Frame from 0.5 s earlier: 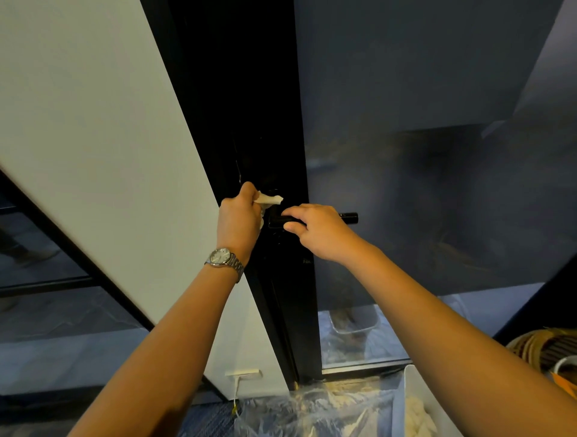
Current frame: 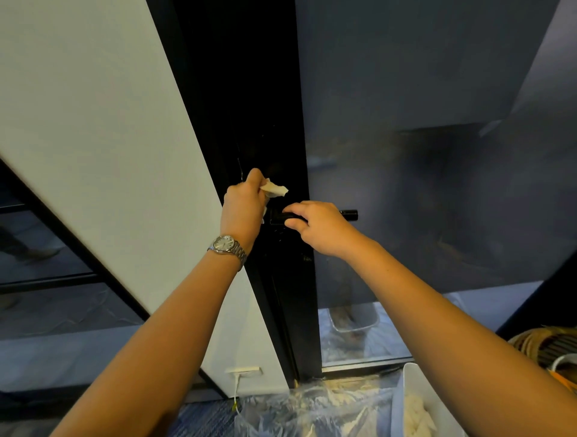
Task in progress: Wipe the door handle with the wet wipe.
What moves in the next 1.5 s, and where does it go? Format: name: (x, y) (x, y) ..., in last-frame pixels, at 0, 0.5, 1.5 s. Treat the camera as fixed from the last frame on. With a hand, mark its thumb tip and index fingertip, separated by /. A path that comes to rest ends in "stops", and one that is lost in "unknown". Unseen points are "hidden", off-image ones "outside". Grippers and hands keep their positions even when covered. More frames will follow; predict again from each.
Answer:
white wet wipe: (271, 191) (279, 246) (451, 318)
left hand: (263, 180)/(261, 179) (279, 234)/(277, 239) (450, 316)/(446, 318)
right hand: (286, 217)/(281, 206) (288, 218)/(282, 201) (460, 338)/(464, 339)

